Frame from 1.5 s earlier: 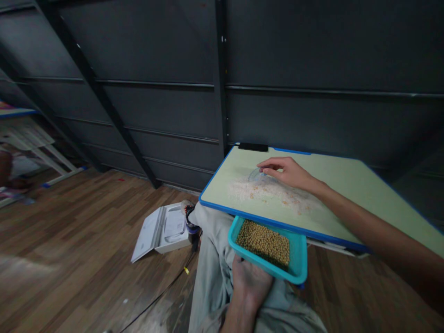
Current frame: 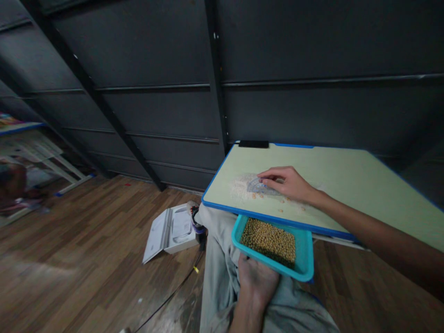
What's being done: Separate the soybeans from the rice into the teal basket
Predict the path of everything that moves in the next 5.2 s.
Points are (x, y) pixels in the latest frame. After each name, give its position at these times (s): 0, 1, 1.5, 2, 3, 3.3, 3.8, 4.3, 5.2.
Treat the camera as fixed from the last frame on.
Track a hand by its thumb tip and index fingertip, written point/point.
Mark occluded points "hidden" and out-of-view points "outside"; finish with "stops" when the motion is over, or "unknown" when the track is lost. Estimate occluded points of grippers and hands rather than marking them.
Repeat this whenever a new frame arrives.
clear plastic protractor: (258, 186) (256, 189) (255, 194) (254, 199) (256, 193) (255, 197) (256, 200) (256, 192) (255, 191)
right hand: (263, 181)/(256, 180) (261, 185)/(254, 183) (260, 189)/(252, 187) (259, 194)/(251, 190) (260, 188)/(253, 186) (260, 192)/(252, 189) (260, 194)/(252, 192) (260, 190)/(253, 187) (261, 187)/(254, 186)

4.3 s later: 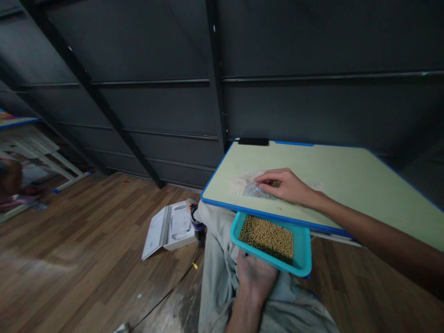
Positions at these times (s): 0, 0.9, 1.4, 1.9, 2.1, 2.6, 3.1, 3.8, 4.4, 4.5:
clear plastic protractor: (255, 190) (254, 188) (254, 193) (253, 197) (253, 198) (254, 202) (260, 177) (272, 172) (283, 186) (281, 187)
right hand: (260, 187)/(252, 184) (260, 185)/(253, 183) (259, 189)/(252, 186) (258, 193)/(251, 190) (257, 195)/(250, 192) (257, 198)/(250, 194) (265, 173)/(260, 171) (276, 172)/(272, 167) (285, 181)/(278, 178) (284, 181)/(276, 179)

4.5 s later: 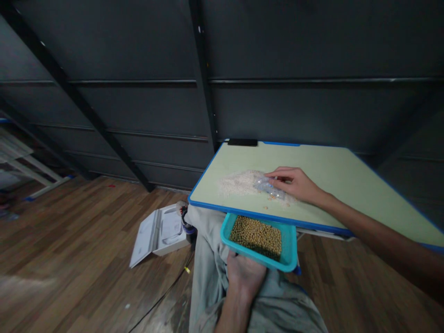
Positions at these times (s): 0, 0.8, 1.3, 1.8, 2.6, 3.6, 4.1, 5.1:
teal plastic basket of soybeans: (259, 240) (260, 240) (260, 241) (260, 240) (258, 239) (246, 234) (246, 236) (269, 247)
clear plastic protractor: (268, 187) (264, 190) (262, 193) (260, 198) (247, 199) (244, 181) (277, 185) (270, 187)
left hand: (244, 239)/(249, 223) (241, 236)/(249, 225) (243, 238)/(250, 224) (244, 238)/(251, 224) (243, 238)/(247, 223) (228, 235)/(233, 221) (232, 236)/(235, 222) (253, 243)/(257, 228)
right hand: (270, 181)/(263, 179) (267, 185)/(258, 182) (266, 188)/(258, 184) (264, 193)/(254, 188) (251, 196)/(241, 191) (247, 178)/(240, 175) (278, 179)/(270, 174) (273, 185)/(265, 183)

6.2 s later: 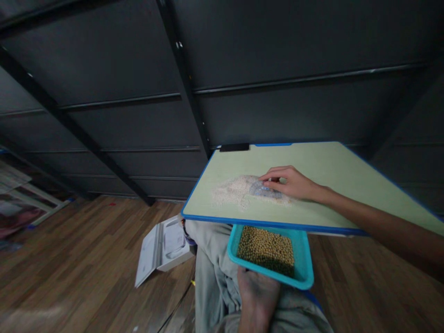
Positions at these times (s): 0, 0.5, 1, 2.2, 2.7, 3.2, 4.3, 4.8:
teal plastic basket of soybeans: (271, 254) (270, 255) (270, 254) (272, 254) (271, 253) (271, 251) (237, 239) (243, 242)
clear plastic protractor: (262, 189) (262, 182) (258, 191) (256, 201) (254, 212) (261, 211) (205, 207) (257, 172)
left hand: (254, 252)/(257, 233) (255, 251)/(259, 232) (253, 252)/(257, 233) (255, 251)/(258, 232) (252, 250)/(257, 233) (251, 250)/(253, 233) (216, 247)/(221, 230) (222, 249)/(224, 235)
right hand: (265, 185)/(258, 183) (267, 177)/(259, 175) (263, 186)/(253, 184) (260, 197)/(248, 194) (258, 208)/(246, 204) (263, 204)/(254, 202) (207, 201)/(200, 202) (261, 169)/(256, 166)

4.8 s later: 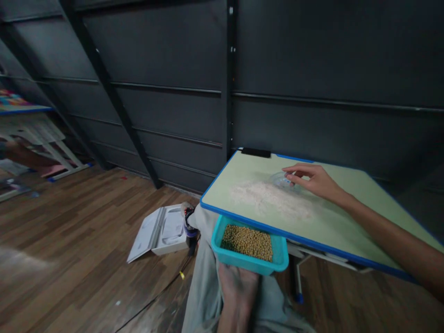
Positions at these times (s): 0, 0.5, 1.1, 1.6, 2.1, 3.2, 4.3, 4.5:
teal plastic basket of soybeans: (250, 244) (271, 258) (280, 264) (277, 265) (279, 266) stops
clear plastic protractor: (282, 179) (307, 226) (294, 192) (291, 198) (289, 205) (290, 221) (296, 218) (292, 215)
left hand: (229, 246)/(232, 233) (251, 252)/(258, 242) (261, 251)/(267, 237) (260, 249)/(267, 235) (261, 251)/(270, 238) stops
right hand: (287, 177)/(281, 174) (317, 223)/(301, 219) (297, 187)/(288, 185) (295, 194)/(285, 192) (292, 199)/(282, 197) (292, 216)/(282, 211) (296, 214)/(285, 208) (293, 211)/(284, 207)

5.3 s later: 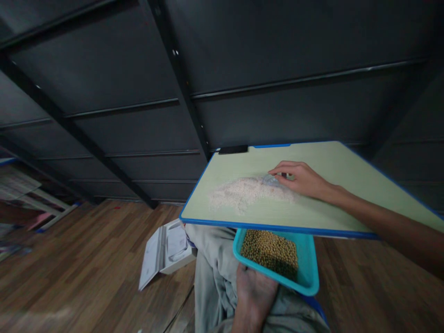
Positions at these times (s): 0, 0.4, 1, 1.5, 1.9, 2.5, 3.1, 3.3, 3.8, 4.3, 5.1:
clear plastic protractor: (273, 180) (270, 187) (273, 185) (275, 187) (278, 188) (273, 199) (271, 206) (271, 210) (268, 208) (262, 171) (250, 176)
right hand: (277, 177)/(267, 177) (272, 183)/(264, 182) (279, 179)/(271, 180) (280, 181)/(272, 184) (280, 182)/(272, 184) (273, 192)/(266, 194) (270, 200)/(262, 200) (269, 205)/(261, 203) (268, 203)/(258, 202) (262, 167)/(258, 165) (249, 173)/(246, 172)

